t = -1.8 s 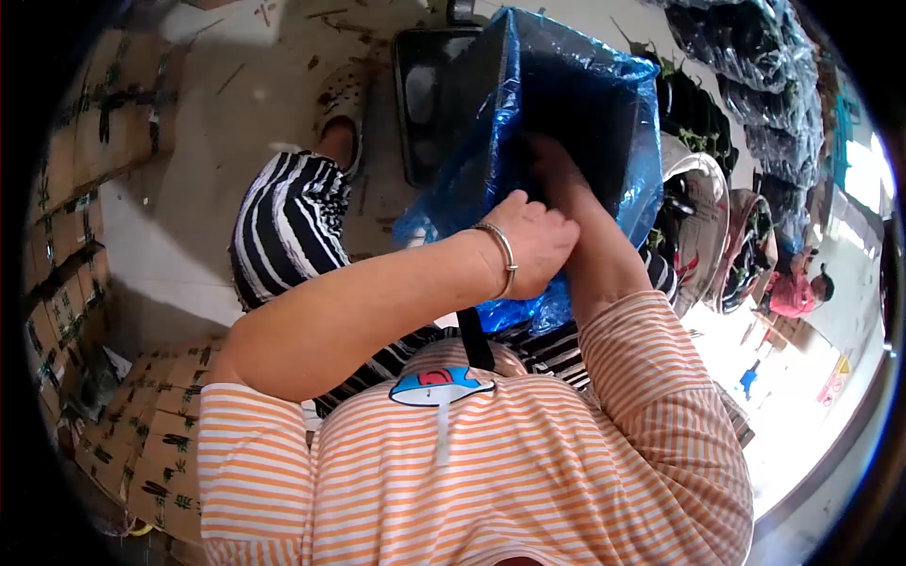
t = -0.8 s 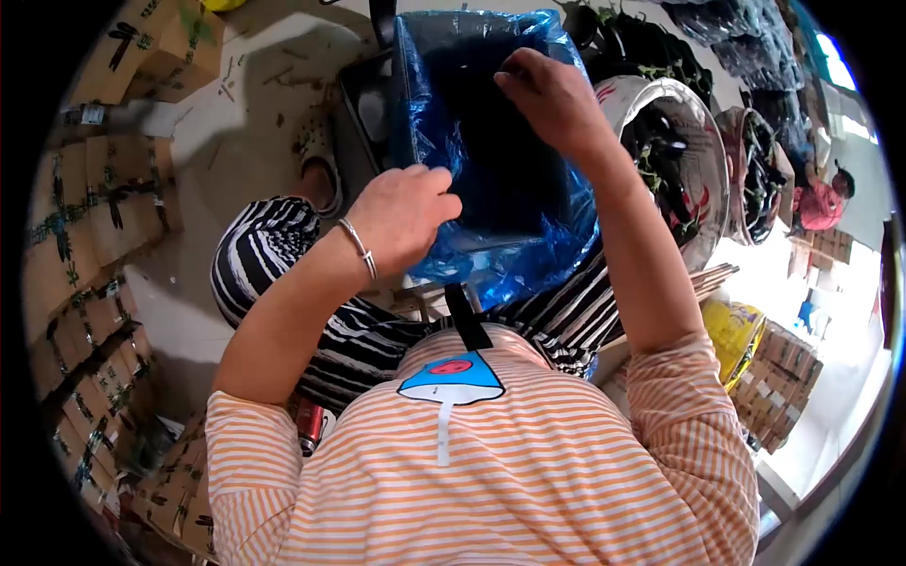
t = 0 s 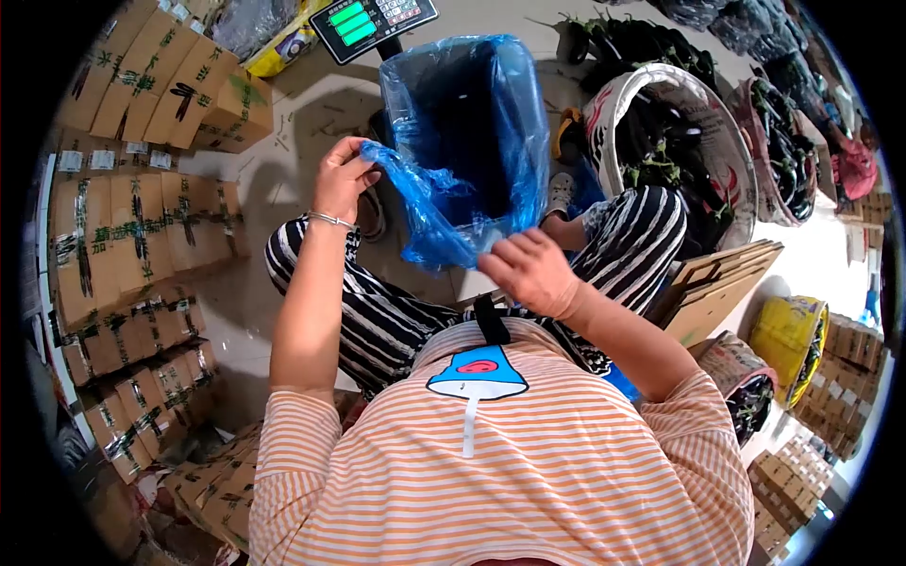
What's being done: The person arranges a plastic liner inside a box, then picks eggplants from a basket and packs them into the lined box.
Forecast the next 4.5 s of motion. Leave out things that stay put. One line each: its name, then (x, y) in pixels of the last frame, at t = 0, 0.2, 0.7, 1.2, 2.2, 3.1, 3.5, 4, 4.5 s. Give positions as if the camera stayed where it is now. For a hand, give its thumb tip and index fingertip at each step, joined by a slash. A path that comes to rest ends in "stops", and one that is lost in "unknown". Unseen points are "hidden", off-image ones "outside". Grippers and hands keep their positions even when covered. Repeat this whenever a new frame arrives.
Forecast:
open cardboard box: (462, 139) (462, 139) (462, 139) (469, 140) (455, 135) (458, 132) (474, 135) (474, 118) (469, 126)
blue plastic liner: (462, 153) (459, 153) (460, 151) (463, 150) (470, 144) (473, 138) (471, 132) (490, 153) (485, 158)
left hand: (372, 153)/(371, 144) (347, 169)/(343, 156) (392, 190)/(403, 185) (386, 170)/(346, 170) (418, 192)/(399, 169) (436, 191)/(413, 167) (433, 190)/(412, 169) (439, 177)/(401, 128) (435, 179)/(411, 155)
right hand: (501, 275)/(494, 265) (471, 270)/(468, 260) (552, 164)/(558, 144) (532, 101)/(525, 111) (495, 47)/(496, 40) (410, 69)/(416, 43) (400, 57)/(401, 52) (456, 235)/(456, 226) (437, 187)/(440, 179)

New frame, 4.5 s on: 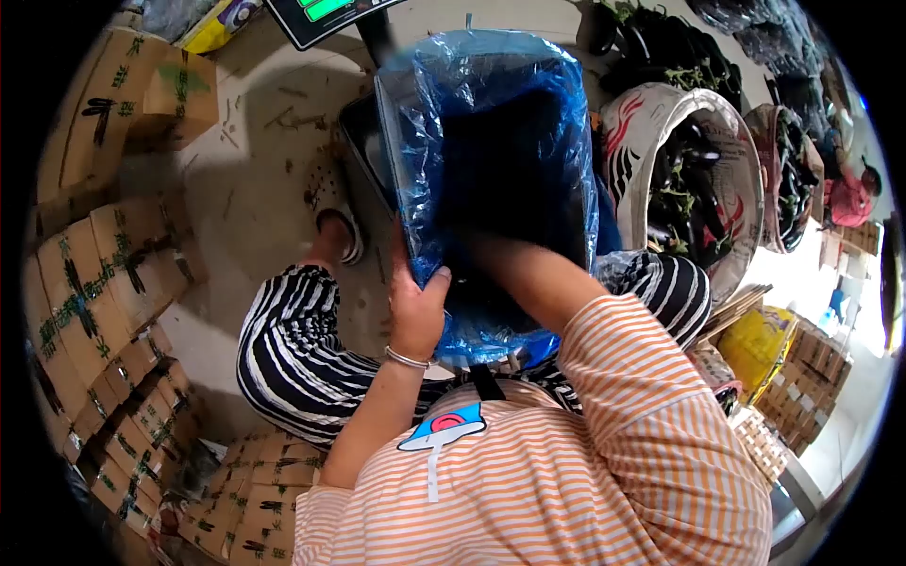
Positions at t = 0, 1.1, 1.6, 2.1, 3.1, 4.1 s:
open cardboard box: (493, 184) (472, 199) (460, 190) (475, 191) (575, 269) (575, 269)
blue plastic liner: (493, 191) (463, 196) (450, 186) (476, 200) (523, 239) (523, 239)
stack of flattened cardboard: (733, 311) (733, 311) (733, 311) (733, 311) (731, 354) (703, 418)
left hand: (446, 270)/(408, 222) (431, 278)/(394, 230) (437, 251)/(379, 208) (439, 241)/(399, 206) (370, 266)/(292, 238) (525, 275)/(467, 216)
right hand: (424, 210)/(428, 198) (742, 163)/(734, 140) (410, 142)/(405, 124) (447, 176)/(443, 167) (713, 302)/(716, 301) (682, 363)/(710, 348)

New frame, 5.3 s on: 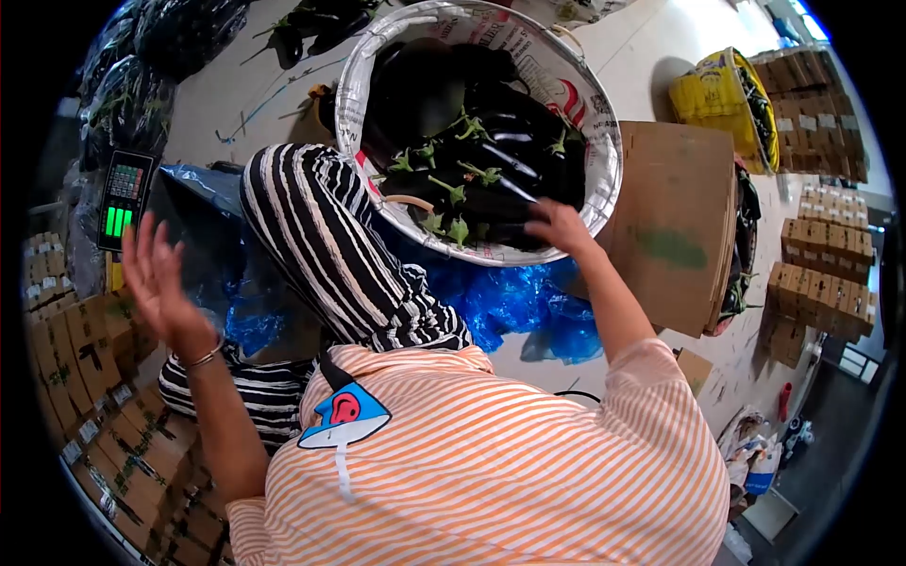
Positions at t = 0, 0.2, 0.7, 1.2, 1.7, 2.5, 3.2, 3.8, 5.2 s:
dark purple eggplant: hidden (524, 215) (448, 78) (365, 136) (347, 158) (306, 132) (276, 62) (291, 70) (274, 44)
dark purple eggplant: hidden hidden hidden (514, 153) (380, 103) (380, 56) (314, 16) (307, 1) (307, 1)
dark purple eggplant: hidden hidden hidden hidden hidden (360, 52) (360, 52) (360, 49) outside
left hand: (157, 246)/(131, 223) (277, 178)/(258, 121) (485, 127)/(457, 77) (321, 120)/(390, 104) (301, 114)/(377, 97) (251, 121)/(315, 88) (264, 56)/(292, 60) (276, 64)/(308, 70) (263, 36)/(286, 49)
right hand: (527, 232)/(530, 211) (510, 226)/(518, 198) (573, 40)/(521, 42) (513, 173)/(523, 141) (446, 164)/(398, 162) (443, 108)/(421, 83) (323, 26)/(337, 26) (359, 21)/(374, 16) (327, 26)/(333, 4)

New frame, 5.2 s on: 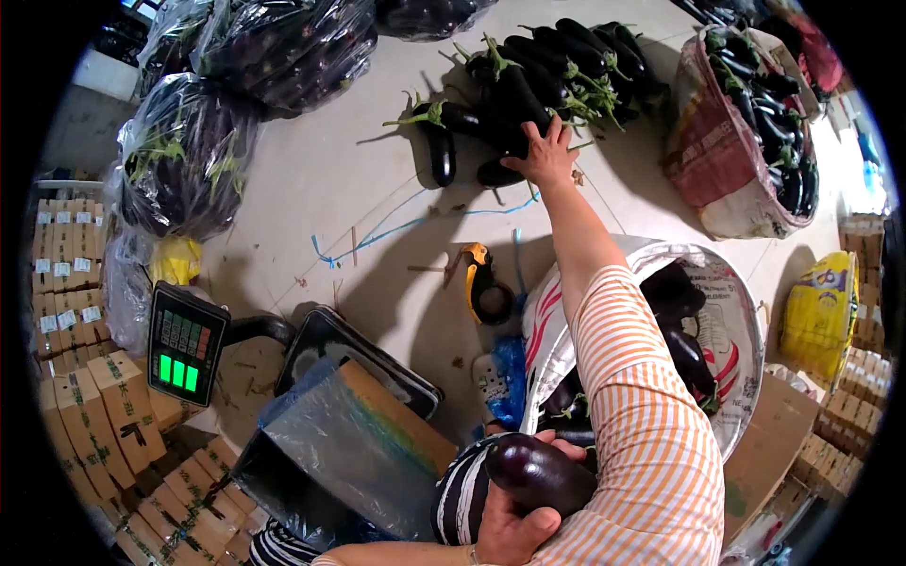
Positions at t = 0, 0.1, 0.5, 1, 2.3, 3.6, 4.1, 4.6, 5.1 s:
dark purple eggplant: (541, 474) (534, 466) (522, 453) (539, 497) (581, 531) outside (217, 558) (214, 557) (328, 452)
dark purple eggplant: (522, 96) (523, 98) (508, 85) (516, 91) (615, 78) outside (350, 417) hidden hidden
left hand: (549, 516)/(539, 427) (545, 511)/(533, 425) (532, 495)/(521, 411) (546, 541)/(538, 447) (591, 563)/(582, 484) outside (187, 558)/(190, 546) (182, 552)/(185, 538) (188, 534)/(186, 518)
right hand: (510, 165)/(525, 127) (514, 170)/(526, 127) (533, 130)/(508, 108) (538, 126)/(536, 111) (652, 155)/(644, 167) outside (336, 443)/(350, 413) (235, 516)/(250, 507) (321, 462)/(314, 420)

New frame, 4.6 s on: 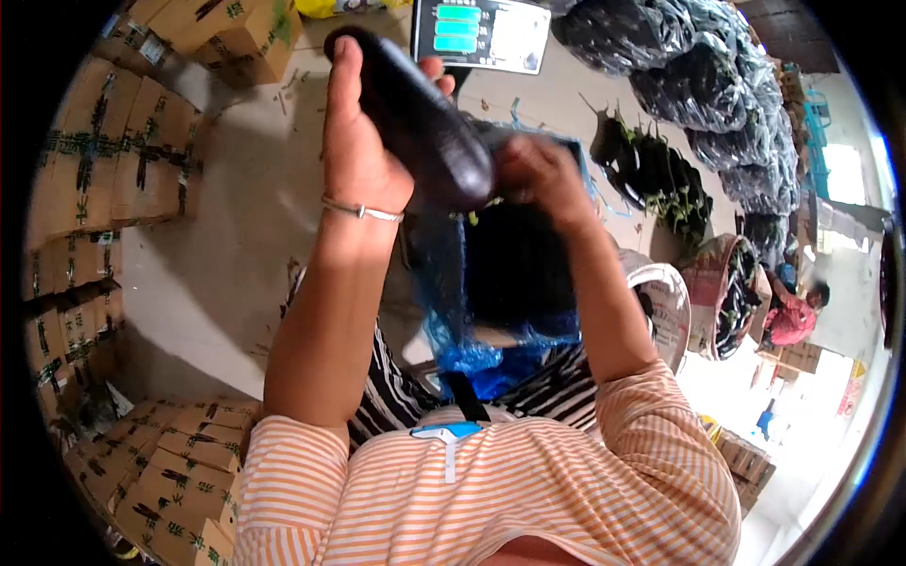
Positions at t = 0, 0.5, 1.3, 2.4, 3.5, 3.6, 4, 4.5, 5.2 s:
dark purple eggplant: (413, 120) (503, 202) hidden hidden hidden hidden hidden hidden hidden
dark purple eggplant with long stem: hidden hidden hidden (609, 375) (644, 408) (644, 408) (645, 419) (636, 425) (609, 291)
dark purple eggplant: hidden hidden hidden (559, 413) (584, 419) (615, 416) (664, 422) (651, 420) (682, 263)
left hand: (338, 47)/(409, 56) (362, 63)/(381, 59) (377, 73)/(398, 68) (681, 398)/(685, 375) (668, 376)/(667, 388) (666, 376)/(667, 391) (669, 387)/(674, 400) (666, 387)/(667, 400) (604, 211)/(660, 228)
right hand: (515, 142)/(499, 156) (500, 201)/(522, 175) (465, 199)/(474, 198) (583, 387)/(603, 374) (585, 428)/(600, 411) (606, 425)/(627, 410) (662, 439)/(675, 440) (698, 402)/(695, 372) (707, 324)/(720, 251)

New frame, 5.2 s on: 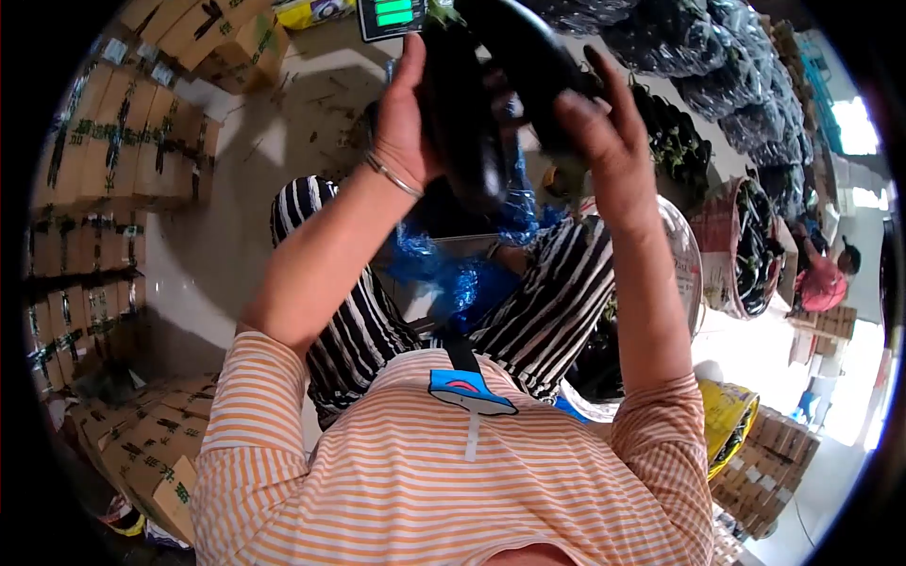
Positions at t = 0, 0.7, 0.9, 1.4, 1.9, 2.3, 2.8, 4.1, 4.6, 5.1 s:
open cardboard box: (460, 177) (460, 177) (460, 177) (460, 177) (460, 177) (460, 177) (460, 177) (460, 177) (460, 177) (455, 158)
blue plastic liner: (460, 219) (460, 219) (460, 219) (458, 159) (470, 172) (465, 168) (479, 180) (473, 174) (455, 175) (453, 163)
dark purple eggplant with long stem: (463, 113) (299, 60) (301, 54) (312, 63) (327, 66) (335, 65) (328, 76) (382, 131) (425, 261) (451, 288)
dark purple eggplant: (527, 64) (454, 149) hidden hidden hidden hidden hidden hidden hidden hidden
left hand: (403, 37)/(492, 46) (241, 42)/(299, 2) (247, 38)/(306, 0) (256, 39)/(313, 4) (267, 44)/(313, 15) (277, 41)/(325, 15) (272, 31)/(312, 13) (351, 64)/(402, 74) (437, 220)/(452, 220) (463, 306)/(456, 272)
right hand: (570, 99)/(589, 55) (432, 158)/(450, 137) (428, 165)/(446, 147) (445, 138)/(433, 103) (545, 155)/(530, 177) (515, 201)/(527, 203) (572, 233)/(581, 230) (442, 216)/(445, 220) (454, 316)/(443, 299) (504, 102)/(547, 91)

